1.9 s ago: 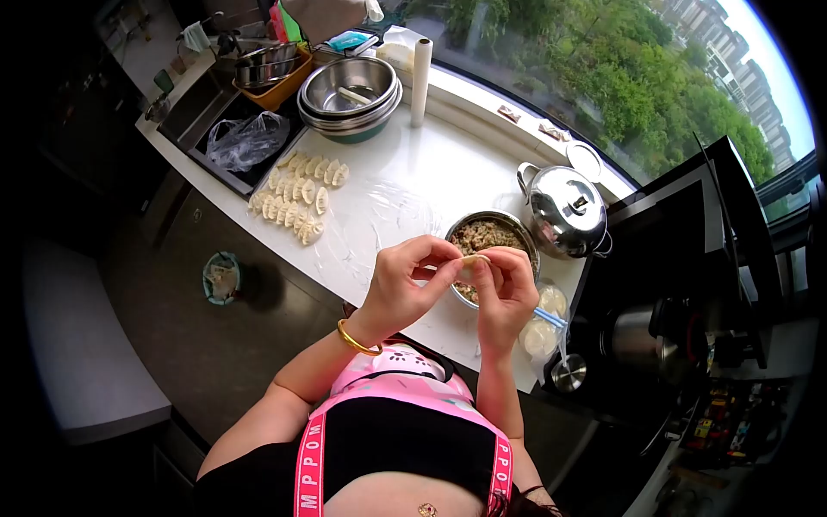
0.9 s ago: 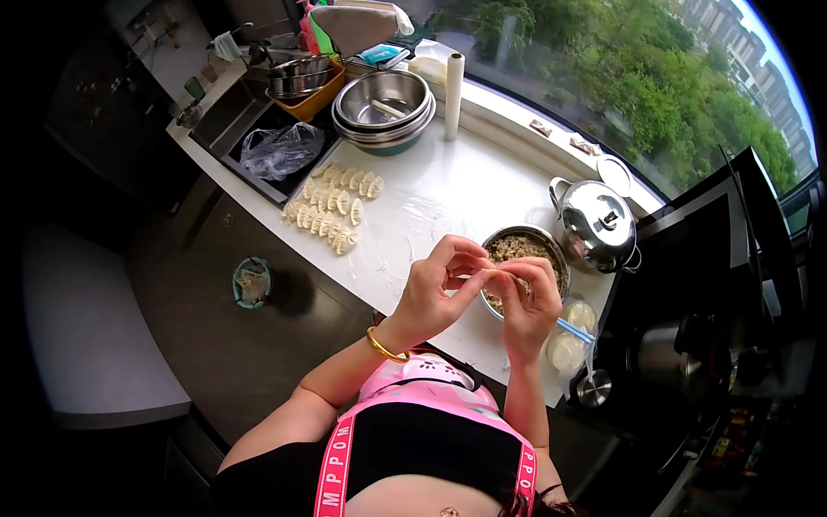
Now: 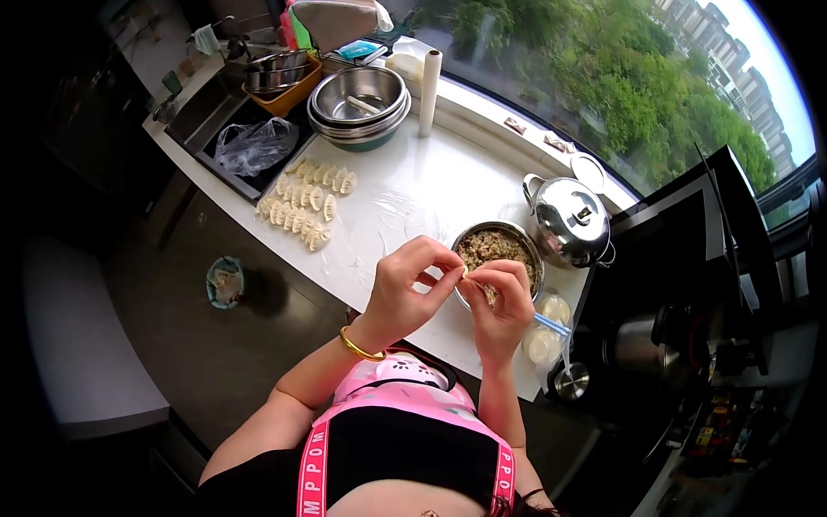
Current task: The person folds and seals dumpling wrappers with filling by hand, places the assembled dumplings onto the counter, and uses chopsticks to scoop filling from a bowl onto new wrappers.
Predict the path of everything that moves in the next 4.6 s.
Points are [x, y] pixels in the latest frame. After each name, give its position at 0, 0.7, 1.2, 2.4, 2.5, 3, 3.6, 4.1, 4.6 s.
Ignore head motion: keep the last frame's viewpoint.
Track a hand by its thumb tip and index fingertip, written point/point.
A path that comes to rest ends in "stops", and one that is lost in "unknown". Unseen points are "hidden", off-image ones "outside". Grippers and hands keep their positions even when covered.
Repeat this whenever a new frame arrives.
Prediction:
pleated dumpling: [464, 273] [456, 281] [449, 281] [457, 288] [453, 286] [453, 275] [455, 282] stops
left hand: [455, 269]/[456, 263] [448, 282]/[444, 261] [435, 283]/[434, 266] [460, 311]/[475, 282] [458, 309]/[472, 284] [460, 291]/[467, 267] [458, 281]/[456, 274] [443, 277]/[443, 270] [448, 287]/[450, 278]
right hand: [459, 281]/[472, 275] [455, 284]/[464, 276] [458, 284]/[465, 280] [453, 277]/[457, 274] [450, 277]/[456, 275] [452, 285]/[481, 244] [474, 279]/[479, 275] [457, 283]/[465, 281] [455, 285]/[464, 277]

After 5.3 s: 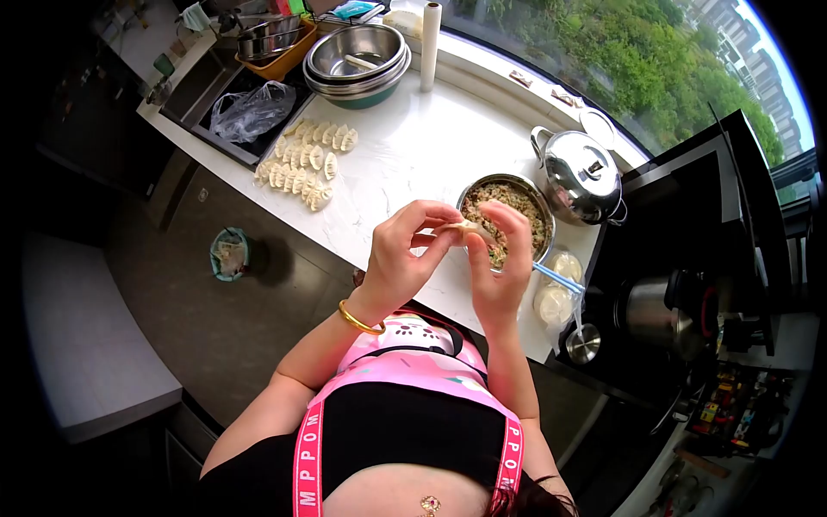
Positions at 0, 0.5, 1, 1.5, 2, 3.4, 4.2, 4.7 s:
left hand: [451, 233]/[452, 216] [466, 225]/[468, 218] [463, 228]/[464, 222] [459, 230]/[460, 221] [456, 227]/[453, 223] [454, 235]/[459, 217] [463, 232]/[466, 226] [468, 240]/[468, 217]
right hand: [469, 232]/[481, 220] [485, 232]/[495, 230] [471, 232]/[482, 226] [473, 235]/[483, 231] [464, 239]/[476, 233] [476, 237]/[490, 228] [471, 234]/[479, 225] [476, 223]/[481, 225]

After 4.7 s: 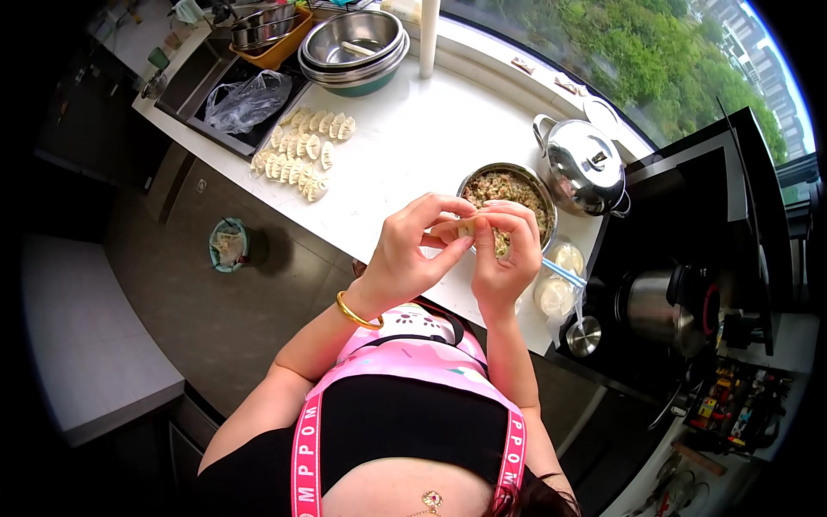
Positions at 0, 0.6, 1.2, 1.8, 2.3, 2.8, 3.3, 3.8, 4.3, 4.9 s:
pleated dumpling: [468, 226] [471, 222] [446, 219] [382, 186] [337, 180] [339, 148] [333, 153] stops
left hand: [467, 235]/[467, 211] [465, 232]/[465, 197] [458, 238]/[460, 214] [404, 203]/[397, 159] [350, 192]/[347, 189] [350, 156]/[341, 148] [324, 152]/[318, 151] [330, 144]/[325, 134] [347, 158]/[343, 138] [373, 175]/[371, 155]
right hand: [476, 218]/[482, 220] [479, 222]/[485, 201] [469, 207]/[474, 205] [394, 187]/[399, 184] [368, 177]/[370, 163] [411, 217]/[410, 212] [395, 210]/[394, 206] [390, 214]/[390, 211] [434, 233]/[437, 230] [563, 299]/[572, 296]

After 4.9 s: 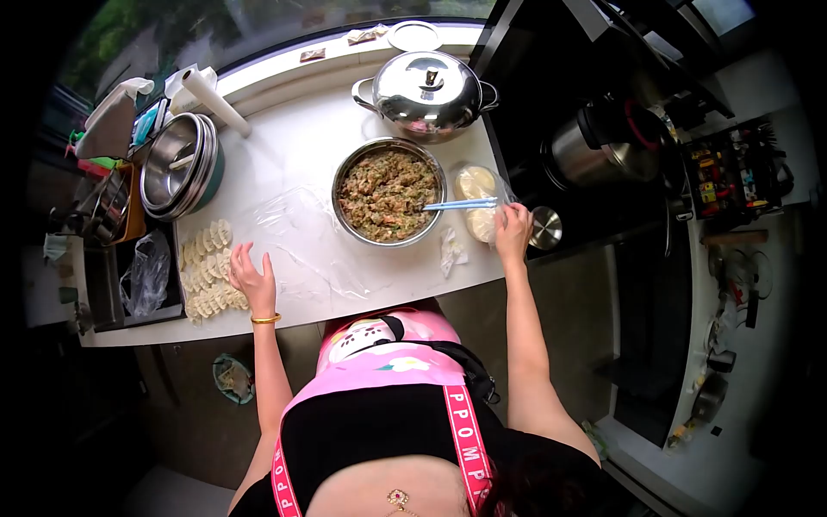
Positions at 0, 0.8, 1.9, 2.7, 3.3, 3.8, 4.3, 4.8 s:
round dumpling wrapper: hidden [523, 217] [311, 268] [307, 278] hidden hidden [308, 266] [308, 272]
left hand: [264, 256]/[250, 244] [307, 249]/[295, 235] [267, 266]/[306, 234] [265, 277]/[303, 246] unknown
right hand: [495, 217]/[502, 208] [537, 214]/[536, 215] [466, 207]/[464, 201] [476, 175]/[466, 186] [484, 176]/[469, 187] [479, 185]/[465, 194] [490, 182]/[476, 192] [489, 183]/[474, 192]

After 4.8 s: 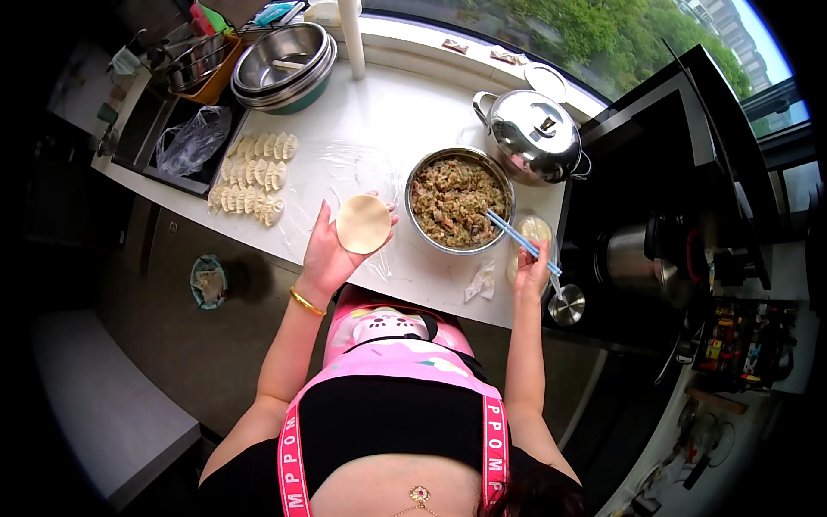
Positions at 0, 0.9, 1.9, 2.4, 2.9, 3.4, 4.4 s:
round dumpling wrapper: [363, 224] [440, 218] [437, 226] [433, 227] [440, 233] [436, 234] [435, 215]
pair of blue chopsticks: [523, 242] [535, 217] [518, 226] [519, 214] [509, 211] [520, 210] [522, 223]
left hand: [325, 198]/[377, 194] [396, 169]/[462, 194] [393, 171]/[463, 200] [393, 166]/[464, 206] [397, 165]/[473, 209] [394, 166]/[463, 209] [391, 150]/[464, 189]
right hand: [549, 240]/[532, 242] [579, 191]/[553, 208] [581, 190]/[551, 213] [583, 186]/[557, 206] [577, 183]/[544, 200] [585, 183]/[556, 201] [585, 192]/[560, 209]

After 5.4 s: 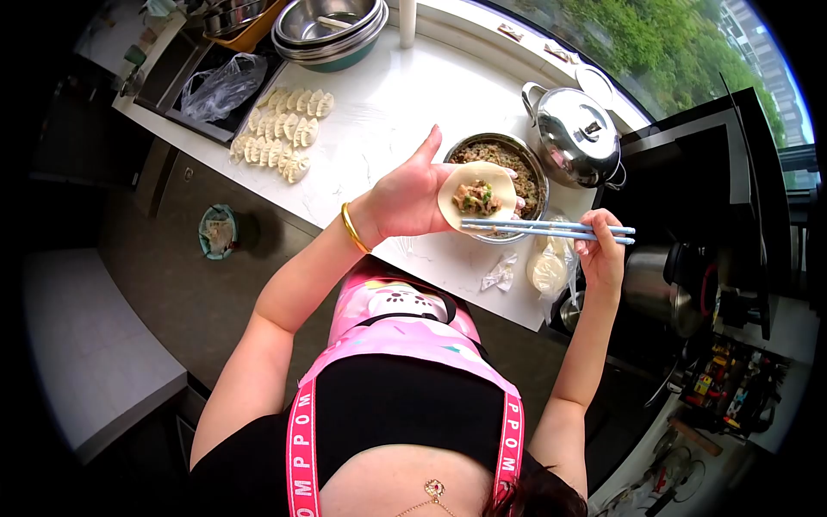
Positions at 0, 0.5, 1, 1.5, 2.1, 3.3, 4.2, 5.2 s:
round dumpling wrapper: [477, 196] [472, 197] [467, 198] [467, 196] [463, 193] [484, 209] [496, 209] [504, 207]
pair of blue chopsticks: [548, 229] [567, 232] [553, 232] [557, 231] [574, 230] [592, 244] stops
right hand: [599, 213]/[585, 222] [612, 227]/[605, 229] [592, 238]/[594, 229] [597, 238]/[600, 230] [612, 238]/[612, 232] [502, 248]/[509, 247] [508, 211]/[519, 212] [503, 217]/[528, 191]

